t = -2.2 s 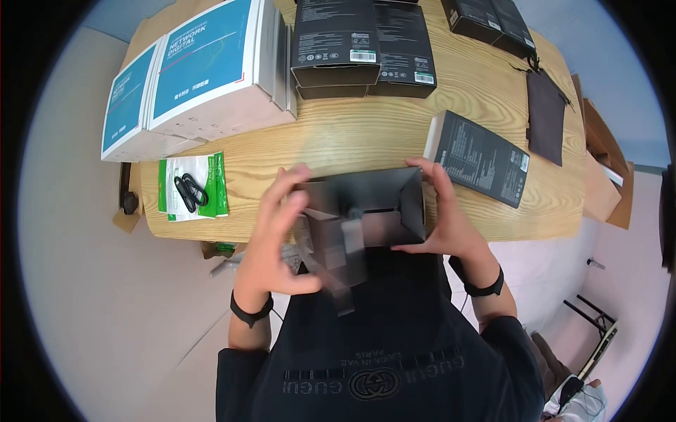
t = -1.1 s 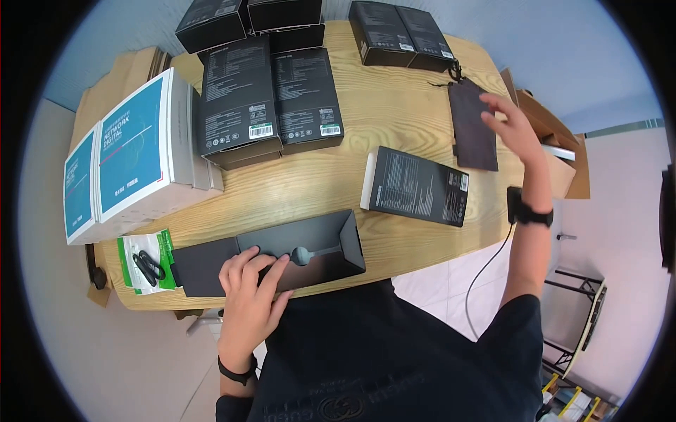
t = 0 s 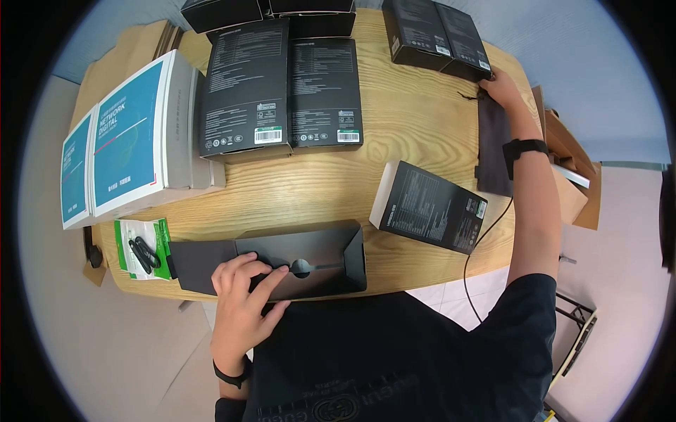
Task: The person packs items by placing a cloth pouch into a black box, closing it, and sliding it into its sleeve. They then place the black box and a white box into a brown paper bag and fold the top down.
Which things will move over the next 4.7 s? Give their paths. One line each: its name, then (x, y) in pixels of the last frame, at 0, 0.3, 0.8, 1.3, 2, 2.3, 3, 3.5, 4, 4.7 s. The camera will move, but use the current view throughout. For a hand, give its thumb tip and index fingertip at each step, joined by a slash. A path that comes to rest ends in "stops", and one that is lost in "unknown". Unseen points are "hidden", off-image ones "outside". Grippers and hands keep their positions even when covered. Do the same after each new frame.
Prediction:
black inner box with hinged lid: (302, 262) (301, 260) (300, 261) (297, 266) (324, 276) (353, 263) (390, 270) stops
gray drawstring cloth pouch: (493, 145) (493, 145) (493, 145) (501, 140) (463, 213) (487, 263) (430, 210) (379, 206) (424, 209) (408, 208)
coiled black cable: (491, 83) (492, 82) (538, 122) (540, 155) (535, 237) (521, 292) hidden hidden (500, 251) (381, 229)
left hand: (282, 306)/(282, 273) (282, 305)/(284, 273) (281, 306)/(281, 273) (281, 306)/(280, 276) (305, 302)/(311, 280) (340, 293)/(344, 263) (391, 280)/(391, 253) (296, 199)/(302, 180) (350, 259)/(393, 212) (342, 218)/(364, 166)
right hand: (478, 78)/(481, 69) (487, 85)/(492, 81) (542, 101)/(538, 97) (528, 110)/(532, 105) (441, 241)/(455, 214) (506, 252)/(521, 235) (423, 257)/(427, 247) (403, 263)/(412, 247) (458, 307)/(500, 316) (403, 248)/(438, 178)

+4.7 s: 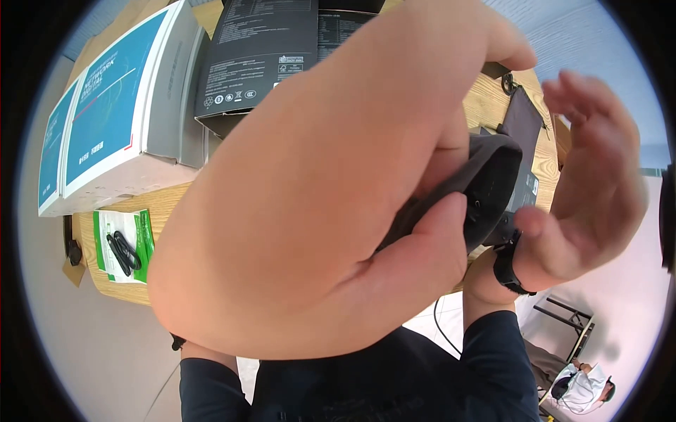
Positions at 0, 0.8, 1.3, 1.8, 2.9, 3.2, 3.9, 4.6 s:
black inner box with hinged lid: (434, 276) (434, 276) (434, 276) (434, 276) (434, 276) (434, 276) (387, 261) (455, 203)
gray drawstring cloth pouch: (481, 190) (473, 165) (489, 125) (510, 96) (340, 139) (293, 248) (261, 274) (238, 252)
left hand: (398, 200)/(434, 128) (414, 187)/(448, 115) (430, 183)/(456, 142) (403, 170)/(407, 102) (349, 233)/(316, 101) (327, 351)/(333, 290) (271, 352)/(260, 287) (244, 308)/(223, 255)
right hand: (498, 236)/(552, 137) (572, 148)/(574, 113) (614, 156)/(590, 86) (613, 123)/(572, 64) (423, 244)/(464, 147) (379, 353)/(341, 360) (382, 315)/(392, 279) (438, 257)/(445, 220)

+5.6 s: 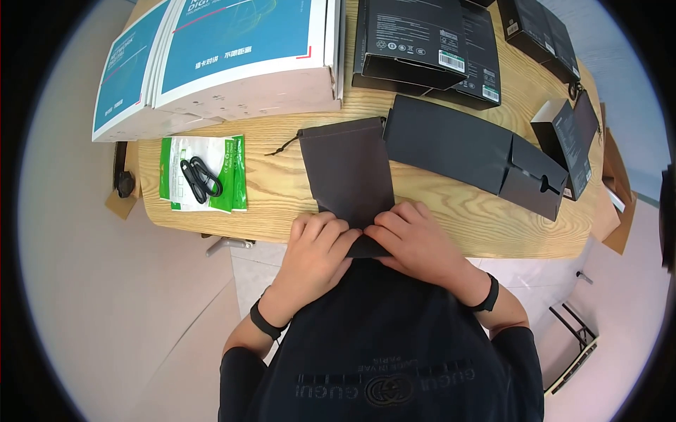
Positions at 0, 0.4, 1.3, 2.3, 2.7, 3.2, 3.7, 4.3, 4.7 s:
black inner box with hinged lid: (532, 178) (532, 178) (532, 178) (532, 178) (532, 178) (532, 178) (529, 177) (507, 192) (504, 191)
gray drawstring cloth pouch: (350, 181) (343, 187) (356, 209) (367, 199) (364, 203) (389, 216) (376, 237) (492, 229) (515, 245)
left hand: (347, 258)/(358, 233) (333, 239)/(333, 219) (334, 254)/(344, 231) (349, 225)/(349, 201) (347, 206)/(352, 179) (375, 246)/(388, 203) (348, 252)/(370, 223) (457, 241)/(489, 208) (477, 246)/(515, 222)
right hand: (384, 259)/(370, 232) (381, 234)/(378, 212) (387, 241)/(377, 229) (392, 210)/(394, 188) (391, 207)/(380, 183) (409, 235)/(401, 204) (522, 211)/(537, 179) (500, 248)/(514, 222) (521, 239)/(526, 204)

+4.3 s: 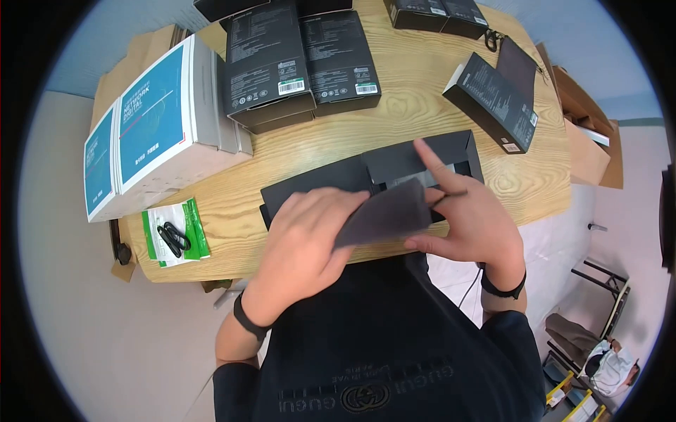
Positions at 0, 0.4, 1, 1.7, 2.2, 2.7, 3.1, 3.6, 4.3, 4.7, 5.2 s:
black inner box with hinged lid: (420, 174) (424, 174) (438, 183) (429, 187) (423, 181) (418, 181) (388, 196) (376, 210) (366, 208) (359, 208) (307, 220)
black printed box sleeve: (493, 102) (493, 102) (493, 102) (493, 102) (493, 102) (493, 102) (493, 102) (493, 102) (493, 102) (493, 102) (432, 134)
gray drawstring cloth pouch: (380, 216) (429, 224) (445, 185) (432, 183) hidden hidden hidden hidden hidden hidden hidden
left hand: (349, 239)/(362, 197) (384, 237)/(414, 201) (413, 189)/(424, 175) (398, 204)/(406, 197) (391, 225)/(402, 184) (292, 234)/(264, 173) (299, 281)/(235, 230) (363, 253)/(372, 210) (365, 253)/(372, 202) (357, 253)/(364, 204) (301, 261)/(299, 221)
right hand: (421, 232)/(428, 201) (456, 215)/(441, 178) (465, 203)/(463, 168) (450, 209)/(453, 187) (454, 200)/(470, 158) (449, 196)/(450, 162) (419, 213)/(420, 172) (420, 238)/(421, 183) (416, 200)/(416, 173) (455, 165)/(465, 143) (448, 161)/(452, 120)

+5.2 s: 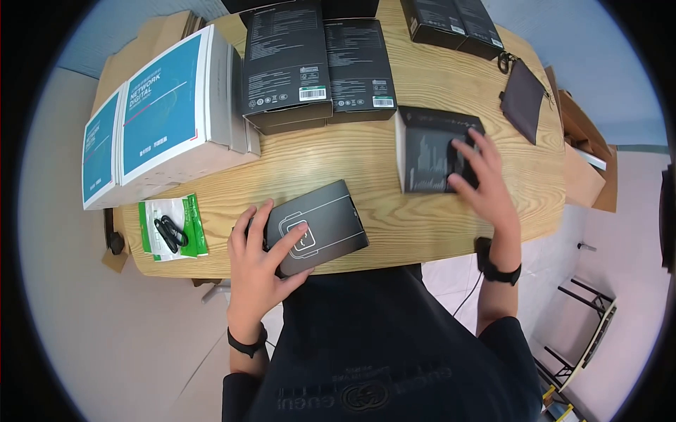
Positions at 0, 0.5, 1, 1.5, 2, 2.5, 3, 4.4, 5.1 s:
black printed box sleeve: (439, 151) (426, 189) (414, 213) (413, 218) (414, 214) (416, 216) (409, 222) (380, 221) (347, 223)
left hand: (303, 267)/(306, 228) (294, 262)/(298, 221) (290, 266)/(301, 227) (290, 264)/(301, 224) (286, 264)/(298, 222) (286, 267)/(296, 222) (282, 267)/(296, 228) (326, 259)/(312, 195) (301, 247)/(272, 212)
right hand: (453, 179)/(461, 140) (463, 221)/(452, 160) (451, 238)/(432, 190) (445, 242)/(428, 197) (447, 243)/(435, 195) (446, 251)/(434, 193) (441, 253)/(430, 205) (424, 225)/(437, 164) (407, 240)/(404, 204)

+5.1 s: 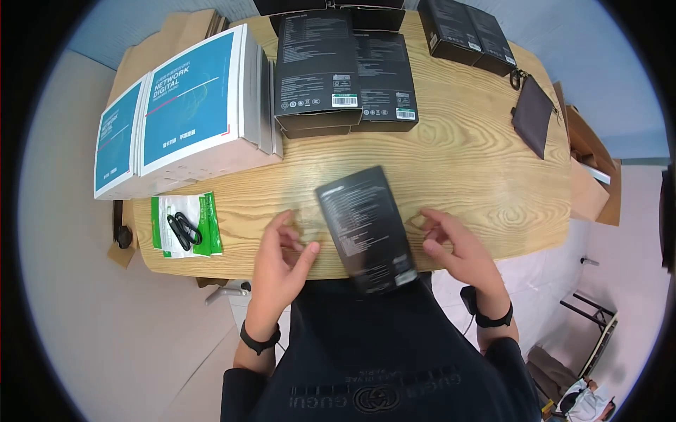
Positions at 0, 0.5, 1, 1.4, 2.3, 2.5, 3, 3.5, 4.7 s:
black printed box sleeve: (367, 229) (434, 188) (385, 67) (380, 68) (380, 68) (380, 68) (380, 68) hidden hidden
black box in printed sleeve: (450, 31) (450, 31) (450, 31) (450, 31) (465, 46) (479, 87) (420, 227) (368, 227) (364, 219)
left hand: (321, 250)/(293, 215) (380, 280)/(371, 201) (344, 167)/(337, 103) (376, 223)/(392, 178) (472, 83)/(474, 48) (483, 145)/(486, 106) (392, 260)/(381, 223) (353, 266)/(333, 209) (348, 262)/(341, 198)
right hand: (424, 247)/(422, 213) (446, 218)/(468, 164) (405, 81)/(407, 65) (459, 113)/(446, 74) (546, 104)/(539, 93) (548, 110)/(544, 94) (487, 160)/(473, 117) (424, 241)/(372, 191) (413, 228)/(363, 183)

